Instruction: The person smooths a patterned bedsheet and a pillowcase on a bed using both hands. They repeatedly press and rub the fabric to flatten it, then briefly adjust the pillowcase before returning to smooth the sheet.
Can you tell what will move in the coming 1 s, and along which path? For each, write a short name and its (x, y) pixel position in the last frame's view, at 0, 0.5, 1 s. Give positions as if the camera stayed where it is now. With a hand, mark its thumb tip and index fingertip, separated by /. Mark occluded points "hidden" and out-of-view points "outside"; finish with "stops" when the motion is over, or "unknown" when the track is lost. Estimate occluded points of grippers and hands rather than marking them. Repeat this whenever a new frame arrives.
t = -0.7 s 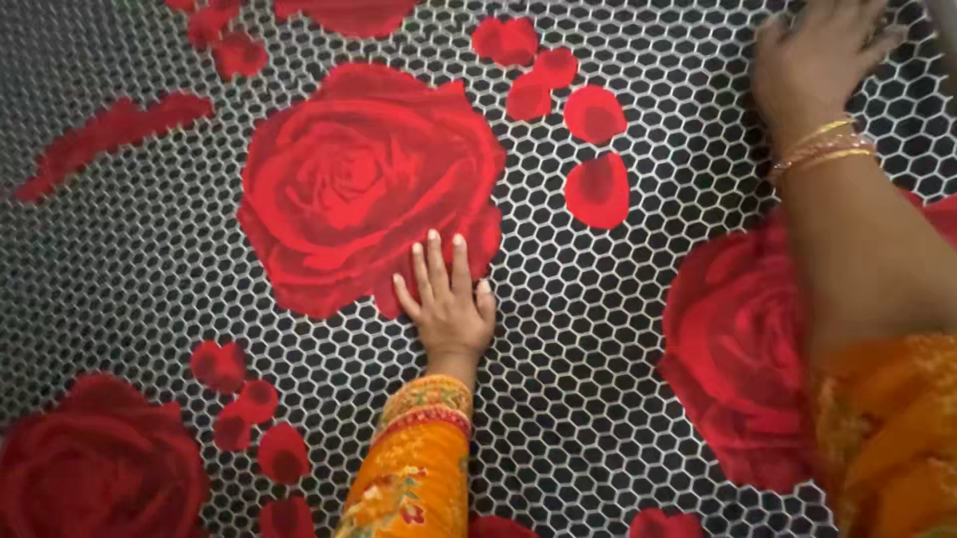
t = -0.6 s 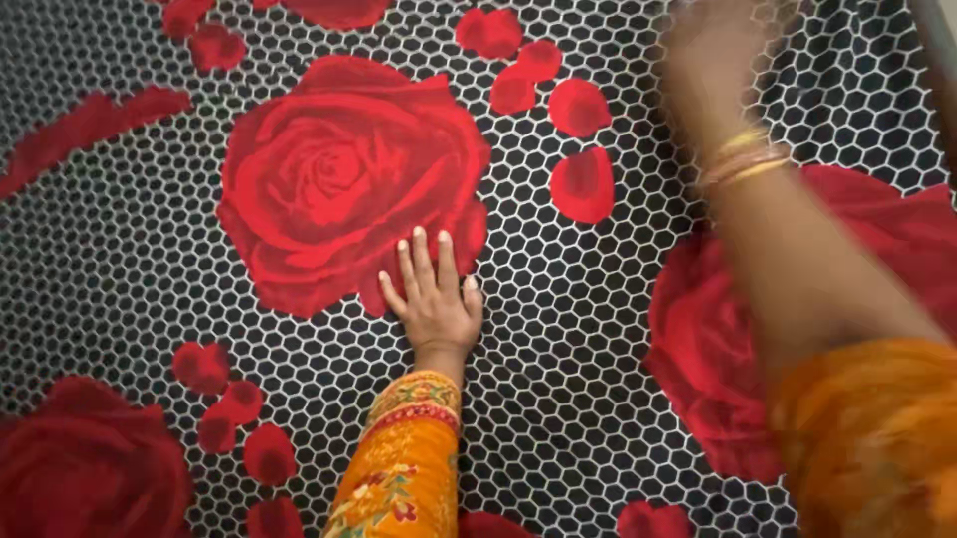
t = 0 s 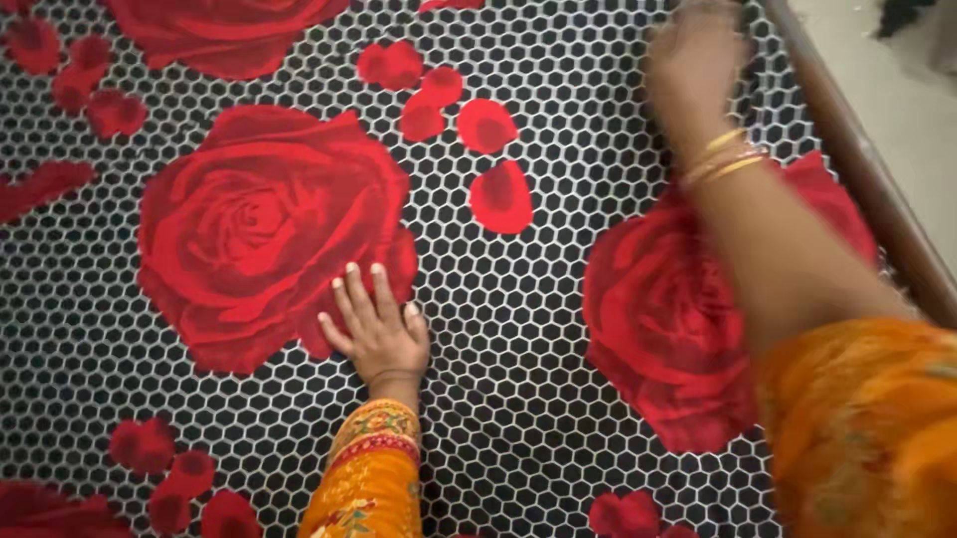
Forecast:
right hand: (659, 35)/(668, 15) (648, 46)/(675, 9) (695, 98)/(735, 47)

